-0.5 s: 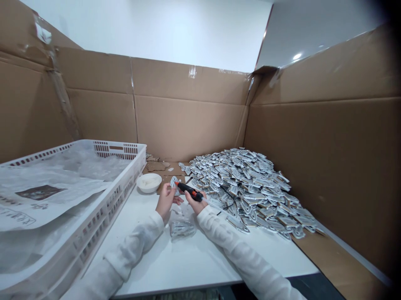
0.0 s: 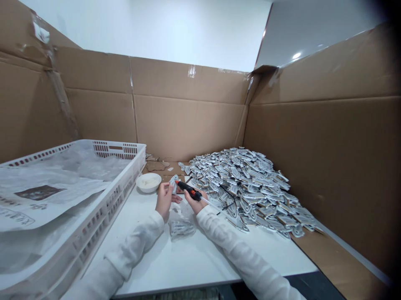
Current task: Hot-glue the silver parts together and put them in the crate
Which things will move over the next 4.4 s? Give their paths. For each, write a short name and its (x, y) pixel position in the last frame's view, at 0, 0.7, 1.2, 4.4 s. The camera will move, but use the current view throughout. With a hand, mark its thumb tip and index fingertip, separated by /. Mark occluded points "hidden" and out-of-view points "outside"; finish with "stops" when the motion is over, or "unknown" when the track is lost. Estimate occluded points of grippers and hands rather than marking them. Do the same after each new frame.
black and orange hot glue gun: (190, 191) (193, 189) (190, 191) (223, 163)
left hand: (175, 183)/(171, 185) (168, 179)/(166, 179) (174, 183)/(174, 183) (184, 206)/(190, 203)
right hand: (185, 191)/(185, 195) (188, 188)/(190, 195) (185, 191)/(187, 198) (212, 165)/(214, 165)

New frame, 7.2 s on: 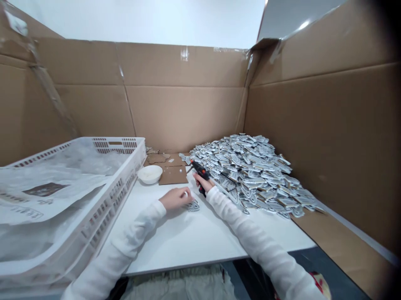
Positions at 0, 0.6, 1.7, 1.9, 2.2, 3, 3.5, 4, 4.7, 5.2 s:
black and orange hot glue gun: (201, 171) (199, 171) (190, 178) (195, 172) (191, 180) (192, 180) (194, 178) (200, 171) (192, 180) (193, 179)
flat silver part: (192, 204) (186, 194) (183, 187) (182, 179) (173, 175) (175, 175) (172, 174) (173, 176) (176, 180) (176, 180)
left hand: (190, 198)/(187, 197) (189, 198)/(181, 194) (187, 185)/(185, 187) (187, 184)/(183, 183) (178, 176)/(175, 177) (180, 177)/(178, 177) (175, 173)/(173, 175) unknown
right hand: (193, 173)/(197, 181) (192, 174)/(196, 181) (184, 184)/(189, 183) (188, 178)/(192, 178) (187, 182)/(191, 188) (187, 182)/(192, 189) (189, 178)/(194, 185) (195, 171)/(197, 179) (189, 180)/(192, 190) (189, 179)/(195, 190)

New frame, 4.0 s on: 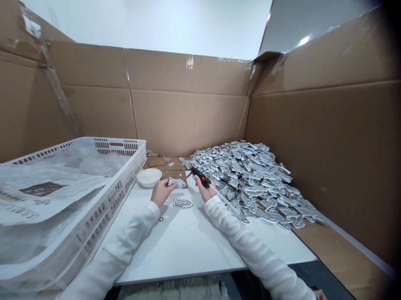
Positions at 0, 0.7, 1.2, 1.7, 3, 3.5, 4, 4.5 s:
black and orange hot glue gun: (200, 177) (192, 185) (193, 184) (193, 184) (268, 147) (288, 173) (244, 156) (196, 172)
flat silver part: (182, 203) (182, 203) (182, 203) (182, 203) (183, 202) (181, 186) (177, 184) (182, 182)
right hand: (196, 176)/(197, 184) (189, 185)/(192, 195) (190, 184)/(195, 196) (190, 184)/(196, 196) (254, 143)/(255, 144) (276, 167)/(277, 166) (230, 159)/(230, 161) (188, 172)/(190, 178)

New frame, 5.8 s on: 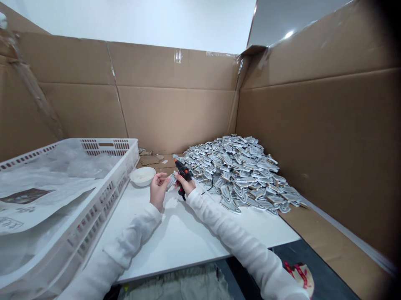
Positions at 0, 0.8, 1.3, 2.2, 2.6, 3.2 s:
flat silver part: (170, 181) (173, 177) (161, 171) (163, 171) (162, 171) (164, 178)
left hand: (169, 178)/(166, 175) (175, 179)/(176, 183) (164, 174)/(164, 180) (165, 175)/(165, 181) (165, 175)/(165, 181) (165, 174)/(163, 177)
right hand: (174, 173)/(174, 178) (180, 169)/(179, 175) (175, 178)/(176, 187) (176, 176)/(181, 188) (176, 176)/(180, 188) unknown

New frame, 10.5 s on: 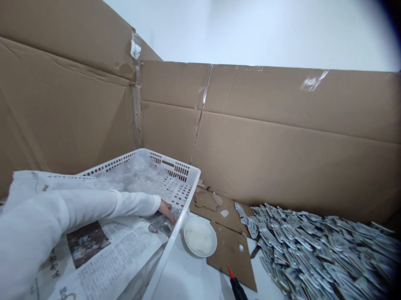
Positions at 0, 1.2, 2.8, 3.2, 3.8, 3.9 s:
black and orange hot glue gun: hidden hidden (291, 288) outside outside (290, 298)
bundle of silver parts in clear plastic: (164, 223) (166, 188) outside outside outside outside
left hand: (175, 226)/(172, 210) (169, 174)/(171, 179) (262, 288)/(252, 272) (260, 285)/(255, 276) outside outside

